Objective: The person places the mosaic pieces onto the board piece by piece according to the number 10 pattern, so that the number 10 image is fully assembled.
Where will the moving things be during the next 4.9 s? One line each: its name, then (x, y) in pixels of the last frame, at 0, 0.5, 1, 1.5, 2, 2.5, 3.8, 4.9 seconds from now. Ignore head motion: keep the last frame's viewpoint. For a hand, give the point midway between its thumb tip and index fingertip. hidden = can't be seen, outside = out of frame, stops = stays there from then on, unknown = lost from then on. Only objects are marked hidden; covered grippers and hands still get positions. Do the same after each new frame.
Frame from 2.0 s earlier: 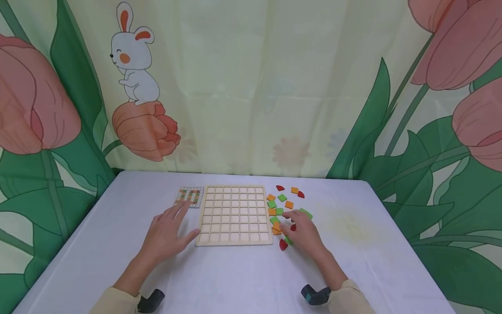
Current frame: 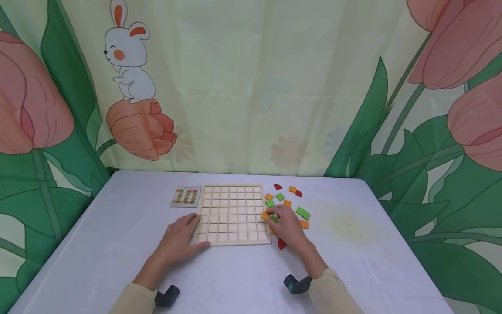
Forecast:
orange square mosaic tile: (265, 215) (257, 210) (244, 205) (231, 204) (221, 201) (219, 200) (211, 198) (206, 197)
right hand: (267, 217) (259, 212) (246, 207) (233, 205) (225, 204) (222, 202) (215, 200) (211, 199)

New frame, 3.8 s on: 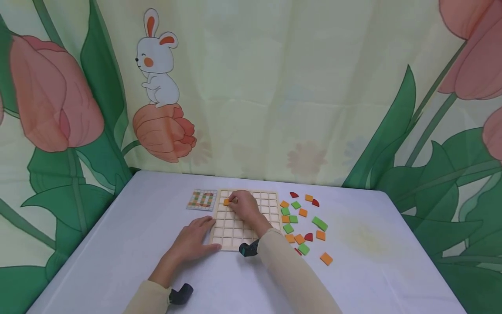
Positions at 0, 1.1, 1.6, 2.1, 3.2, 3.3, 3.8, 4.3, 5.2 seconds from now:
green square mosaic tile: (293, 219) (293, 219) (293, 219) (293, 219) (293, 219) (293, 219) (293, 219) (293, 220) (270, 206)
right hand: (231, 204) (226, 203) (230, 201) (243, 201) (288, 210) (291, 211) (297, 220) (296, 222) (274, 207)

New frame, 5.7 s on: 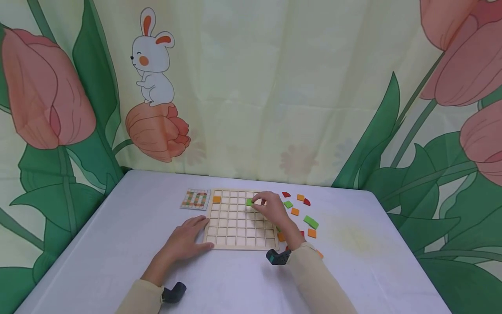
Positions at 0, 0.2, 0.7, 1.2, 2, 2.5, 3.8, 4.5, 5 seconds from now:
green square mosaic tile: (249, 202) (247, 202) (240, 202) (235, 203) (227, 203) (226, 201) stops
right hand: (254, 205) (250, 205) (245, 204) (239, 206) (232, 206) (230, 204) (230, 203) (245, 205) (261, 207)

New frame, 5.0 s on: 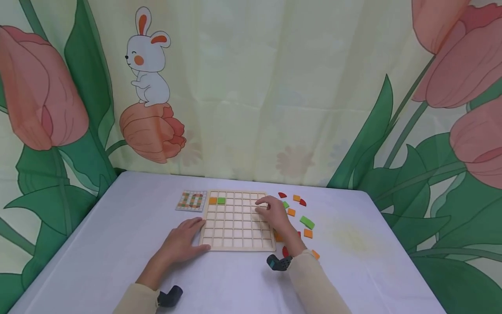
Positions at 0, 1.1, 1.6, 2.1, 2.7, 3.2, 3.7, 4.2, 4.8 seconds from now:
orange square mosaic tile: hidden (274, 218) (277, 217) (265, 212) (245, 210) (233, 208) (226, 208) (222, 208) (219, 208)
right hand: (258, 207) (275, 219) (277, 217) (268, 214) (248, 212) (237, 209) (229, 209) (224, 210) (222, 212)

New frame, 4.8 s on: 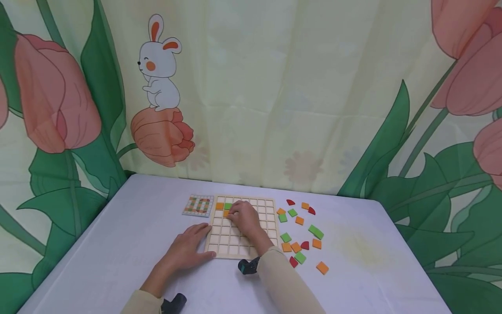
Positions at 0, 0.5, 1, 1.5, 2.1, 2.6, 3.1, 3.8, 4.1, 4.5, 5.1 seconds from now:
green square mosaic tile: (282, 218) (282, 218) (282, 218) (282, 218) (282, 218) (282, 218) (283, 218) (282, 221) (279, 220) (271, 221) (255, 224)
right hand: (229, 218) (231, 215) (242, 215) (253, 217) (265, 217) (274, 218) (284, 218) (285, 221) (283, 221) (275, 223) (259, 226)

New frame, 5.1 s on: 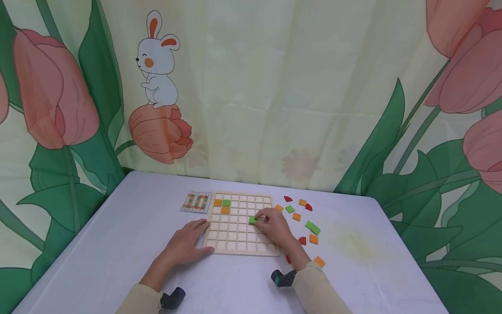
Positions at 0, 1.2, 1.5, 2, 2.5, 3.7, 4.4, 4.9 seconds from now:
green square mosaic tile: (253, 220) (233, 219) (232, 219) (226, 219) stops
right hand: (256, 222) (236, 222) (236, 221) (229, 222) (228, 220) (253, 221) (276, 227) (288, 233)

